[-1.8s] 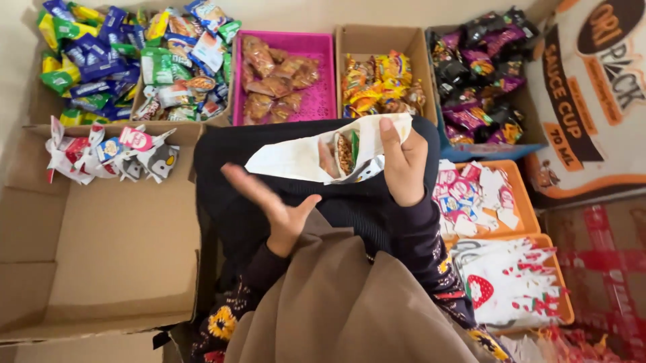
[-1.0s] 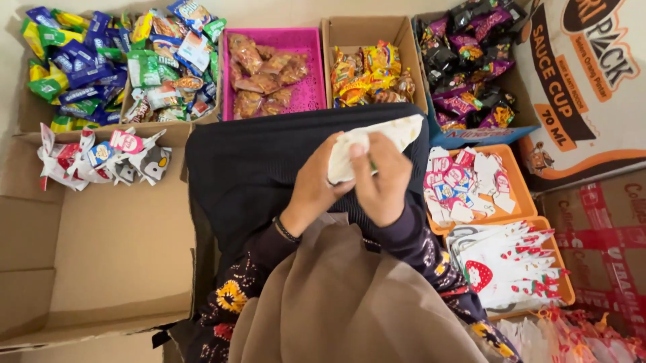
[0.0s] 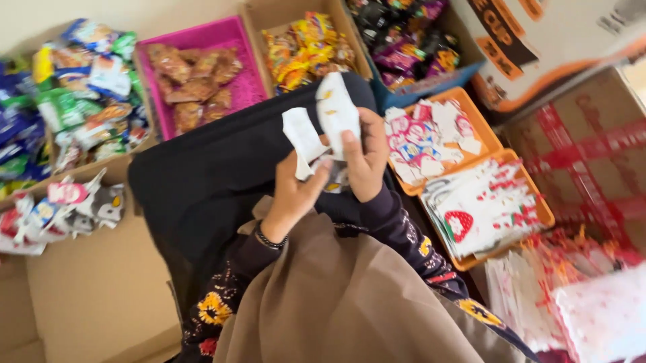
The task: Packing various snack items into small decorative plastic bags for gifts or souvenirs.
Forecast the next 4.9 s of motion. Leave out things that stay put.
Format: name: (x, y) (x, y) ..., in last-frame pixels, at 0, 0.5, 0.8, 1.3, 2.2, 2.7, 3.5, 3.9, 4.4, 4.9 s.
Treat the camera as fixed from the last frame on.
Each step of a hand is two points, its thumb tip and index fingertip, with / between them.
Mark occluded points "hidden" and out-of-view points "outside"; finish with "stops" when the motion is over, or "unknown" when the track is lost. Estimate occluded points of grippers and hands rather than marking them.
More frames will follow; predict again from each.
white and grey penguin gift bag: (331, 156) (363, 161) (375, 152) (332, 130) (309, 104) (303, 113) (289, 107) (262, 111) (253, 110) (249, 106)
pink and white gift tag: hidden hidden hidden hidden hidden hidden (353, 90) (310, 50) (280, 38) (274, 50)
left hand: (334, 165)/(331, 153) (371, 150)/(367, 153) (380, 138)/(384, 132) (322, 100)/(329, 98) (299, 86)/(305, 87) (293, 97)/(298, 96) (277, 87)/(283, 89) (253, 95)/(258, 93) (249, 97)/(250, 99) (240, 91)/(244, 86)
right hand: (344, 132)/(352, 114) (389, 130)/(390, 126) (428, 115)/(421, 110) (429, 131)/(430, 131) (408, 140)/(421, 135) (438, 146)/(437, 150) (373, 75)/(380, 65) (323, 41)/(330, 32) (289, 36)/(290, 14) (286, 32)/outside

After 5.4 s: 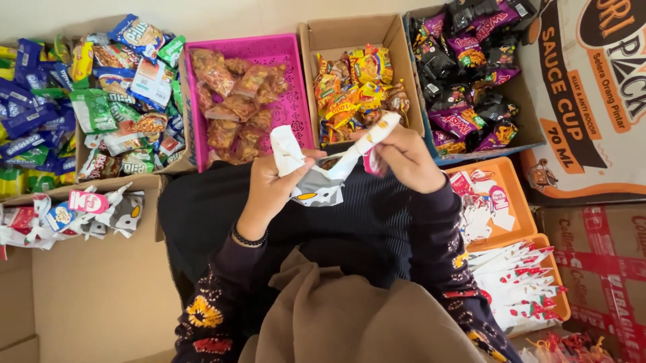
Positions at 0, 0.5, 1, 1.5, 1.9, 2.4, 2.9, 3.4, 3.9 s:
white and grey penguin gift bag: (319, 185) (335, 178) (328, 183) (320, 197) (315, 175) (308, 140) (282, 170) (53, 233) (126, 211)
pink and white gift tag: (372, 161) hidden hidden hidden hidden hidden hidden hidden (113, 204)
left hand: (309, 163)/(317, 156) (321, 156)/(332, 148) (341, 177)/(335, 184) (321, 152)/(330, 154) (316, 140)/(324, 120) (268, 137)/(274, 135) (250, 141)/(251, 121) (135, 198)/(77, 208) (158, 207)/(124, 206)
right hand: (381, 142)/(360, 135) (377, 126)/(374, 119) (331, 169)/(332, 139) (362, 151)/(350, 142) (348, 147)/(340, 145) (418, 141)/(392, 143) (328, 162)/(332, 144) (382, 135)/(377, 126) (418, 142)/(420, 137)

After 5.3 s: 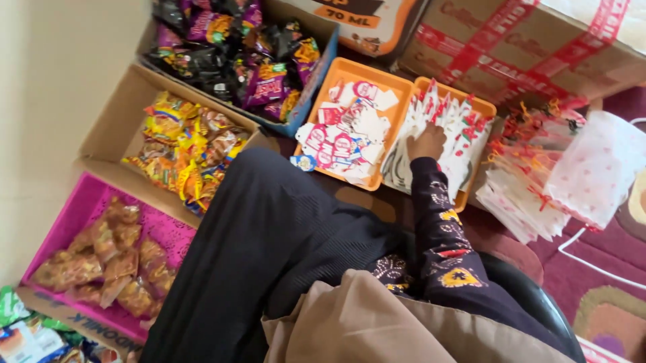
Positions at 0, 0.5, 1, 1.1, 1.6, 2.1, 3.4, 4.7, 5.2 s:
white and grey penguin gift bag: hidden hidden (338, 93) (284, 131) (189, 275) (181, 282) outside outside outside
clear packet of brown snacks: hidden hidden hidden hidden hidden hidden hidden (118, 287) (100, 316)
right hand: (411, 138)/(428, 127) (415, 142)/(420, 140) (344, 125)/(346, 124) (297, 164)/(297, 161) (193, 320)/(188, 325) (200, 323)/(195, 313) (112, 343)/(105, 341) (132, 290)/(124, 286) (68, 308)/(70, 321)

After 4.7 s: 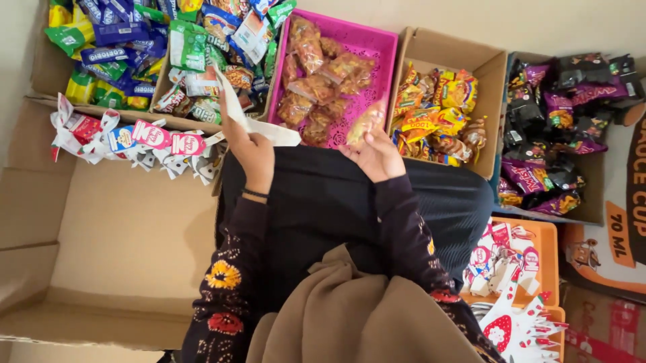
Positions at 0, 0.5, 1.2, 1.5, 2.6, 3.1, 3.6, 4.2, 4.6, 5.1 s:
white and grey penguin gift bag: (252, 121) (332, 154) (347, 141) (343, 144) (343, 142) (354, 179) (344, 153) (350, 145) (348, 149) (352, 135)
clear packet of brown snacks: (365, 125) (427, 166) (392, 140) (381, 151) (357, 153) (351, 152) (346, 152) (357, 144) hidden hidden
green and orange snack packet: (236, 77) (236, 77) (236, 77) (236, 77) (236, 77) (236, 77) (224, 78) (285, 86) (343, 159) (312, 142)
left hand: (248, 134)/(231, 97) (328, 154)/(313, 101) (352, 166)/(351, 110) (347, 164)/(325, 101) (339, 171)/(345, 123) (361, 174)/(366, 156) (241, 80)/(216, 70) (286, 105)/(271, 94) (344, 180)/(333, 155) (327, 162)/(324, 150)
right hand: (368, 139)/(365, 128) (448, 146)/(410, 137) (402, 129)/(393, 135) (409, 137)/(396, 116) (361, 173)/(342, 157) (358, 160)/(371, 123) (390, 133)/(379, 147) (391, 128)/(376, 151) (379, 141)/(368, 134) (338, 184)/(328, 163)

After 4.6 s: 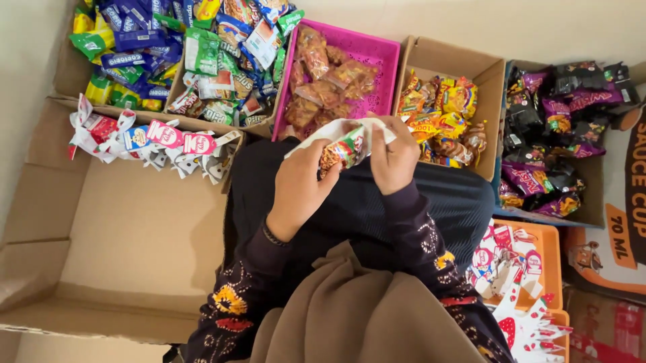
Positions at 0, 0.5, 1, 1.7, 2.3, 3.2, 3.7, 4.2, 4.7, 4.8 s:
white and grey penguin gift bag: (345, 136) (348, 120) (320, 160) (351, 152) (347, 147) (357, 169) (385, 203) (398, 212) (409, 221) (418, 235)
green and orange snack packet: (341, 152) (310, 137) (321, 159) (347, 151) (347, 145) (378, 179) (404, 207) (419, 228) hidden hidden
blue wrapped snack bar: hidden hidden hidden hidden (151, 79) (336, 169) (410, 199) (427, 229) hidden hidden
left hand: (340, 167)/(330, 142) (325, 150)/(322, 139) (265, 140)/(255, 134) (172, 99)/(168, 81) (164, 82)/(142, 86) (348, 172)/(346, 153) (330, 169)/(336, 157) (418, 232)/(404, 189) (397, 240)/(395, 208) (392, 246)/(396, 209)
right hand: (374, 128)/(364, 122) (334, 168)/(325, 146) (355, 146)/(353, 139) (373, 133)/(369, 144) (371, 127)/(368, 138) (356, 156)/(354, 155) (426, 170)/(412, 193) (457, 213)/(444, 227) (400, 243)/(418, 227) (434, 244)/(425, 248)

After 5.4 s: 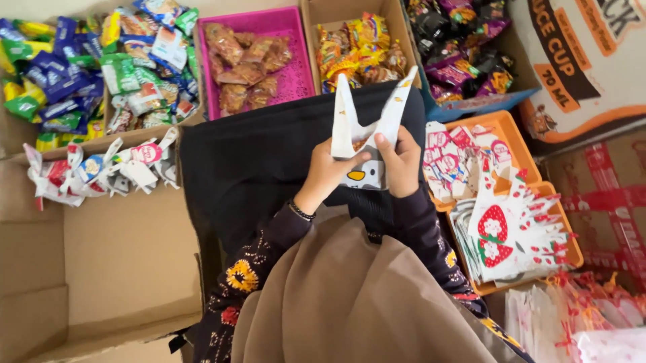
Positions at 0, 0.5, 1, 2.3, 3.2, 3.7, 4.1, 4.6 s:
white and grey penguin gift bag: (362, 161) (416, 166) (430, 158) (414, 133) (396, 131) (391, 151) (385, 168) (390, 164)
gift tag with red loop: hidden hidden hidden (523, 136) (461, 118) (433, 153) hidden hidden
left hand: (374, 159)/(359, 144) (409, 147)/(400, 173) (436, 118)/(440, 137) (398, 101)/(413, 104) (394, 105)/(401, 126) (364, 108)/(386, 104) (349, 113)/(367, 102) (370, 128)/(389, 132)
right hand: (382, 133)/(380, 131) (452, 136)/(445, 136) (499, 137)/(487, 129) (535, 134)/(542, 128) (458, 129)/(489, 81) (438, 137)/(458, 99) (430, 147)/(438, 121) (431, 131)/(422, 124)

